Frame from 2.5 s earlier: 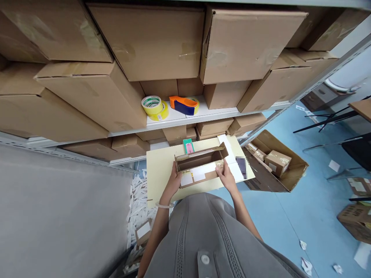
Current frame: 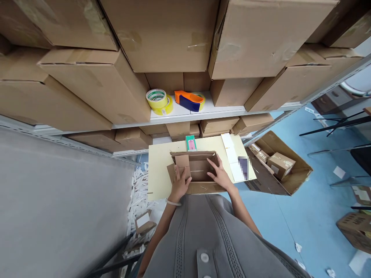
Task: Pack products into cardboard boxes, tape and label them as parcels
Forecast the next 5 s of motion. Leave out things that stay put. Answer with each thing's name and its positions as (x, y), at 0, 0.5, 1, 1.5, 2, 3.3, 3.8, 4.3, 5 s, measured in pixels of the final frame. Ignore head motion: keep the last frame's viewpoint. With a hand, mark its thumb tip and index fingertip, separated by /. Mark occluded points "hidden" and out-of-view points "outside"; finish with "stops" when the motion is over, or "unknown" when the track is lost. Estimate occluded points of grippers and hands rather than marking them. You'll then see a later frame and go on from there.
left hand: (192, 178)/(185, 168) (193, 179)/(187, 166) (190, 177)/(187, 169) (180, 182)/(184, 175) (182, 174)/(183, 169) (176, 163)/(174, 158) (179, 166)/(176, 157) (180, 167)/(178, 160) (178, 167)/(178, 168)
right hand: (209, 173)/(208, 159) (211, 167)/(215, 155) (211, 173)/(209, 171) (217, 170)/(215, 164) (225, 164)/(222, 161) (222, 163)/(216, 163) unknown

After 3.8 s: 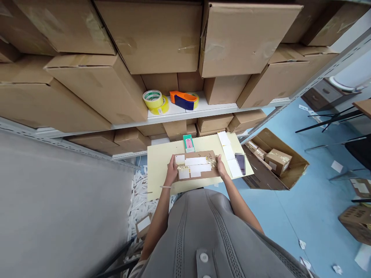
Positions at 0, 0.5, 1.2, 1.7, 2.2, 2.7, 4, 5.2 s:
orange and blue tape dispenser: (184, 100) (184, 100) (184, 100) (184, 100) (184, 100) (184, 100) (198, 135) (215, 165)
left hand: (177, 163)/(174, 155) (178, 164)/(176, 158) (176, 164)/(176, 166) (175, 165)/(176, 165) (206, 181)/(203, 165) (205, 180)/(200, 163) (204, 180)/(200, 163) (202, 163)/(206, 164)

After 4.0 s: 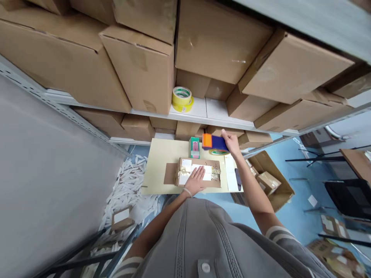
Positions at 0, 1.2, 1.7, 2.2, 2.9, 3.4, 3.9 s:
orange and blue tape dispenser: (216, 144) (220, 176) (222, 178) (222, 176) (205, 168) (200, 169) (201, 172)
left hand: (206, 188)/(206, 170) (210, 171)/(212, 173) unknown
right hand: (223, 132)/(222, 142) (228, 165)/(228, 175) (226, 167)/(227, 178) (228, 167)/(230, 178) (210, 158)/(214, 168) (203, 160)/(207, 167) (202, 162)/(207, 168)

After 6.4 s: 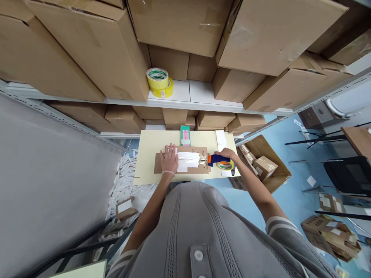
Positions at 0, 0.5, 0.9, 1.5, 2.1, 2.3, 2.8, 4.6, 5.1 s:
long cardboard box with white labels: hidden hidden (186, 160) (184, 161) (186, 160) (186, 160) (188, 158) (190, 145) (189, 151)
orange and blue tape dispenser: (220, 161) (215, 135) (209, 102) (191, 89) stops

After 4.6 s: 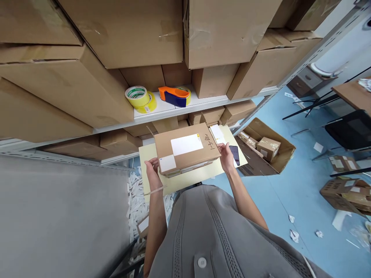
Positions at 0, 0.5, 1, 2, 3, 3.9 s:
long cardboard box with white labels: (187, 149) (187, 156) (180, 154) (162, 170) (160, 176) (159, 174)
right hand: (228, 143)/(216, 148) (220, 144)/(213, 141) (212, 156)/(212, 139) (188, 156)/(185, 156) (169, 179)/(164, 169) (168, 162)/(167, 150)

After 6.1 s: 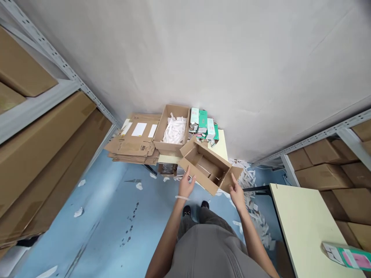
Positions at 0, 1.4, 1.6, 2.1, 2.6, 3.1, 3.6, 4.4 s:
long cardboard box with white labels: (206, 166) (205, 151) (206, 150) (205, 149) (207, 152) (219, 158) (283, 200) (365, 268)
bunch of slim white packets: hidden hidden (187, 126) (210, 148) (207, 148) (221, 162) (284, 200) (363, 256)
right hand: (230, 186)/(231, 173) (223, 166)/(227, 159) (223, 165)/(228, 157) (221, 168)/(226, 160) (221, 177)/(227, 168) (239, 182)/(243, 176) (309, 256)/(308, 249) outside

